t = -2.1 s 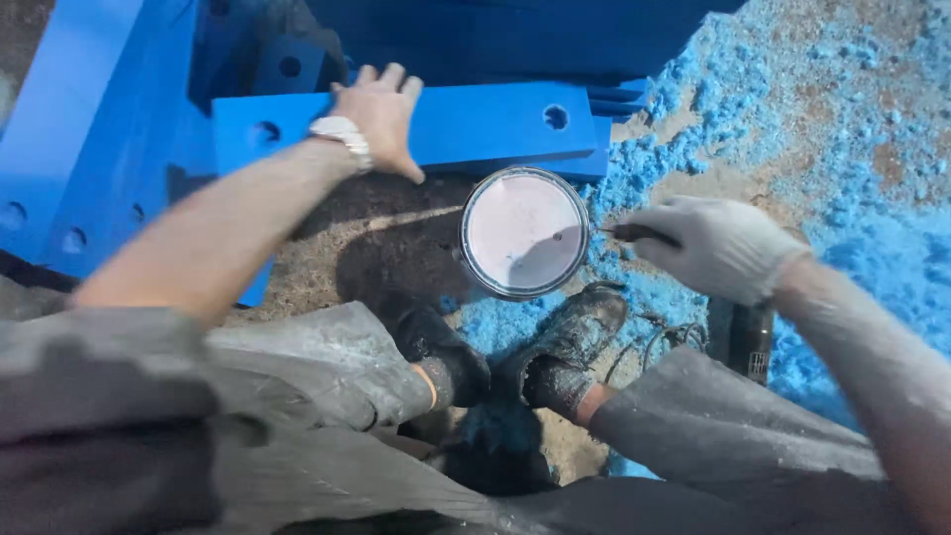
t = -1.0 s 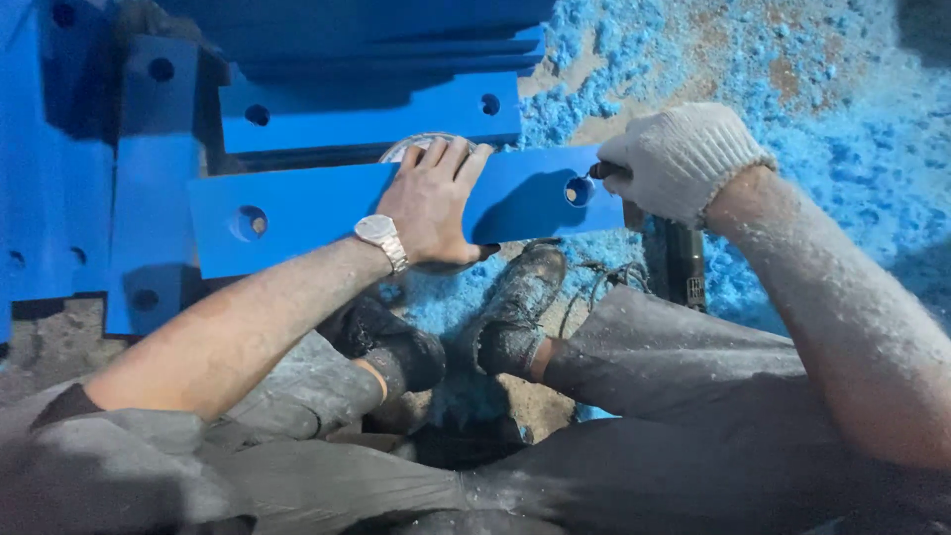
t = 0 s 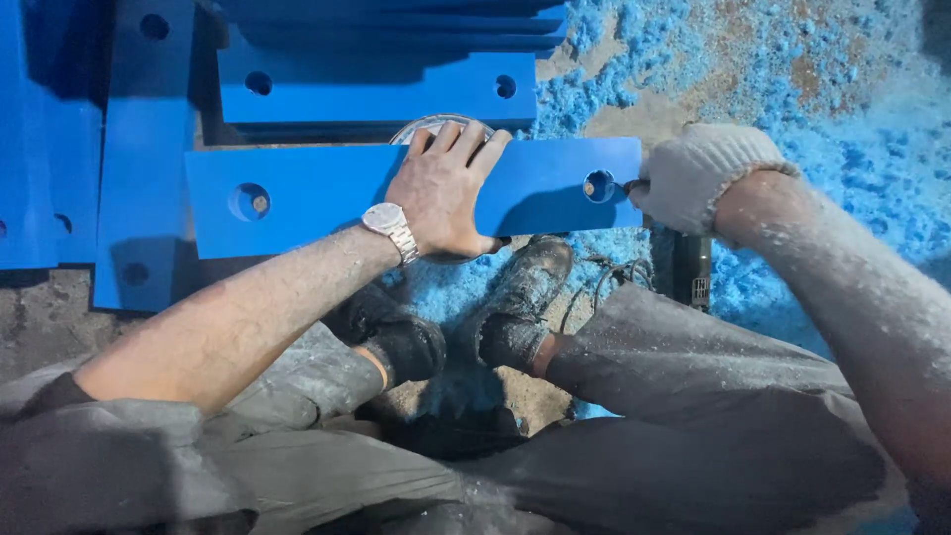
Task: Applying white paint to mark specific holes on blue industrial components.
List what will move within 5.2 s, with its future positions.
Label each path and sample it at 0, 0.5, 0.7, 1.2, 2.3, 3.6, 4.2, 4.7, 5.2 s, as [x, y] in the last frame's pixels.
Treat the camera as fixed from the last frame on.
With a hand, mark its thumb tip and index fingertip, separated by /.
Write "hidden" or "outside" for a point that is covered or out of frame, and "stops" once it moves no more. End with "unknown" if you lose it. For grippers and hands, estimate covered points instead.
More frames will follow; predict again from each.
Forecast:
blue plastic plate with two holes: [419, 193] [419, 193] [418, 194] [415, 193] [428, 215] [431, 200] [441, 175] [399, 198] [405, 198]
small black-handled tool with metal tip: [635, 187] [607, 203] [591, 184] [609, 158] [642, 221] [639, 171] [644, 187] [637, 180] [613, 167]
left hand: [497, 248]/[502, 132] [478, 238]/[501, 129] [495, 242]/[498, 129] [493, 248]/[501, 128] [492, 281]/[522, 168] [473, 280]/[530, 178] [498, 216]/[477, 106] [455, 270]/[523, 186] [486, 245]/[521, 140]
right hand: [634, 190]/[678, 198] [609, 210]/[640, 221] [599, 185]/[631, 188] [612, 157]/[648, 152] [644, 233]/[653, 220] [660, 179]/[668, 170] [664, 203]/[672, 175] [657, 197]/[646, 165] [626, 178]/[628, 159]

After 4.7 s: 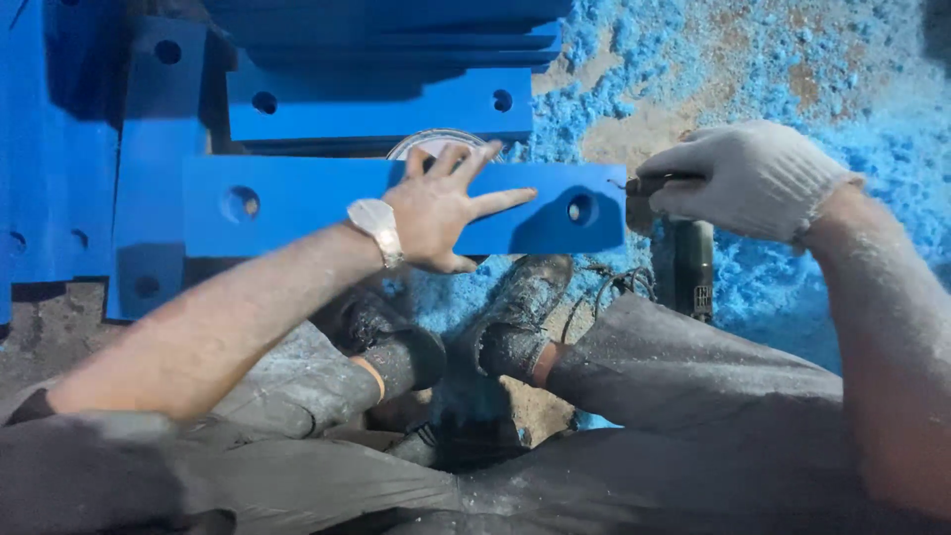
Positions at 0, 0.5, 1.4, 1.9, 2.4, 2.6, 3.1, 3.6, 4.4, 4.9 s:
blue plastic plate with two holes: [407, 207] [410, 206] [404, 204] [406, 199] [400, 202] [402, 203] [392, 211] [231, 222] [118, 162] [118, 162]
blue plastic plate with two holes: [382, 103] [382, 103] [382, 103] [382, 103] [382, 103] [382, 103] [382, 103] [382, 103] [382, 103] [379, 130]
small black-handled tool with metal tip: [642, 186] [618, 174] [626, 179] [590, 203] [584, 162] [607, 155] [641, 133] [512, 195] [498, 207] [495, 211]
left hand: [463, 277]/[528, 194] [493, 253]/[526, 149] [494, 257]/[530, 152] [496, 258]/[530, 149] [496, 258]/[529, 145] [497, 257]/[527, 149] [472, 261]/[498, 152] [273, 268]/[261, 145] [274, 180]/[271, 152] [358, 189]/[332, 104]
right hand: [662, 202]/[651, 171] [630, 184]/[633, 166] [634, 185]/[648, 187] [619, 207]/[631, 211] [587, 162]/[621, 152] [610, 160]/[638, 136] [671, 155]/[667, 138] [523, 215]/[523, 195] [507, 231]/[509, 205] [505, 236]/[506, 208]

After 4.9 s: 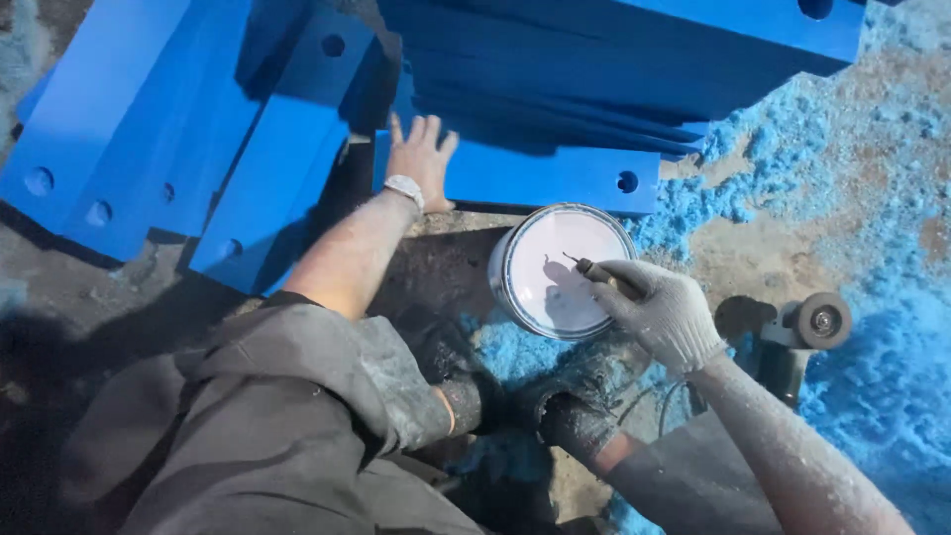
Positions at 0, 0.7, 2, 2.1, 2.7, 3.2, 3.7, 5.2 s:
blue plastic plate with two holes: [516, 174] [417, 161] [585, 250] [582, 246] [573, 248] [580, 249] [590, 257] [580, 285]
small black-handled tool with metal tip: [591, 269] [588, 263] [715, 260] [719, 255] [723, 261] [700, 287] [689, 257] [728, 269]
left hand: [450, 213]/[452, 134] [398, 201]/[407, 114] [569, 300]/[597, 199] [569, 298]/[597, 198] [567, 299]/[602, 199] [565, 296]/[605, 196] [545, 269]/[610, 198] [585, 294]/[594, 184]
right hand: [597, 295]/[601, 269] [598, 286]/[588, 263] [718, 273]/[725, 261] [724, 271]/[732, 252] [726, 269]/[744, 278] [709, 295]/[730, 313] [703, 257]/[722, 263] [739, 288]/[744, 264]

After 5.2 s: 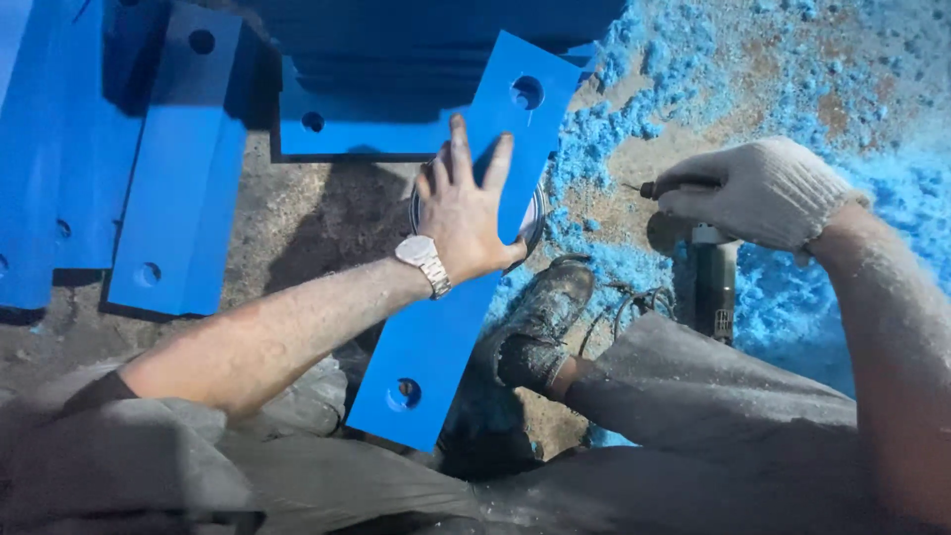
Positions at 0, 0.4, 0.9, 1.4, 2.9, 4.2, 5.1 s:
blue plastic plate with two holes: [467, 238] [475, 231] [449, 194] [445, 190] [448, 187] [206, 233] [150, 152]
small black-handled tool with metal tip: [654, 189] [655, 148] [645, 173] [615, 153] [608, 174] [468, 201] [462, 203]
left hand: [521, 245]/[502, 129] [526, 246]/[541, 136] [518, 243]/[544, 135] [526, 244]/[538, 124] [527, 242]/[540, 125] [257, 268]/[212, 185] [339, 178]/[340, 150]
right hand: [666, 206]/[670, 180] [666, 168]/[671, 136] [653, 180]/[655, 163] [639, 162]/[643, 151] [614, 163]/[642, 151] [480, 209]/[480, 199] [474, 215]/[473, 207]

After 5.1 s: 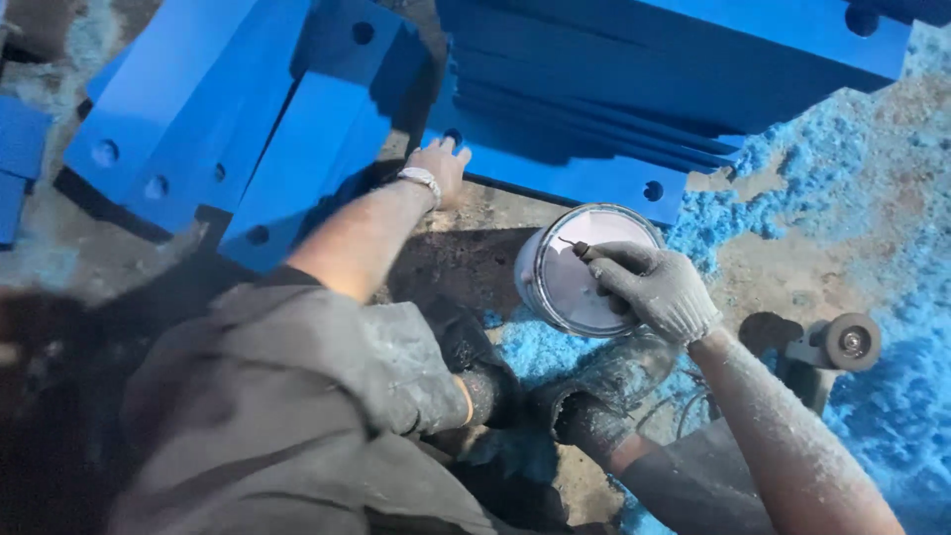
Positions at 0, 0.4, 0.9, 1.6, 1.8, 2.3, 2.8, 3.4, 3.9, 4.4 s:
blue plastic plate with two holes: [553, 165] [548, 181] [531, 170] [611, 220] [637, 255] [625, 250] [620, 250] [611, 248] stops
small black-handled tool with metal tip: [587, 251] [585, 257] [590, 255] [778, 256] [807, 286] [788, 286] [787, 286] [759, 316] [752, 280] [789, 300]
left hand: [450, 192]/[458, 168] [484, 213]/[486, 145] [513, 213]/[525, 144] [543, 267]/[569, 173] [572, 299]/[606, 213] [639, 315]/[693, 218] [637, 317]/[688, 220] [629, 310]/[688, 220] [643, 317]/[694, 221] [651, 320]/[696, 221]
right hand: [599, 266]/[593, 257] [600, 271]/[591, 262] [602, 270]/[592, 259] [790, 276]/[787, 248] [821, 305]/[823, 277] [792, 302]/[798, 290] [790, 292]/[808, 297] [770, 326]/[793, 346] [757, 274]/[793, 286] [799, 306]/[837, 322]

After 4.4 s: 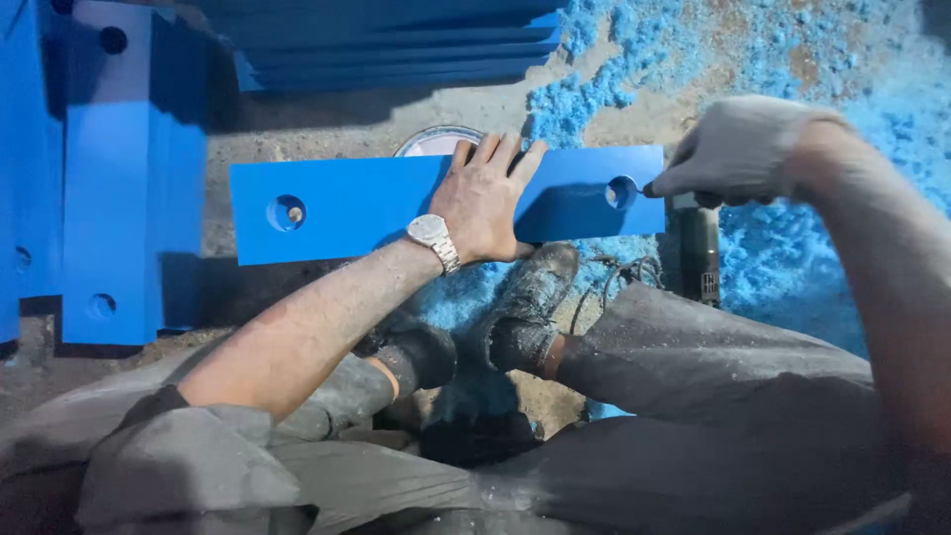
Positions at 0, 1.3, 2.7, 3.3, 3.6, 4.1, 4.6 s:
blue plastic plate with two holes: [450, 202] [450, 196] [433, 210] [431, 208] stops
small black-handled tool with metal tip: [652, 189] [666, 177] [632, 165] [636, 174] [616, 196] [596, 159] [642, 161]
left hand: [533, 256]/[539, 141] [493, 228]/[492, 114] [488, 247]/[514, 136] [502, 252]/[518, 135] [506, 256]/[515, 135] [499, 258]/[512, 136] [495, 250]/[508, 132]
right hand: [659, 193]/[702, 194] [683, 189]/[693, 163] [640, 172]/[652, 162] [642, 181]/[664, 181] [648, 198]/[667, 209] [607, 160]/[633, 154] [650, 176]/[669, 151]

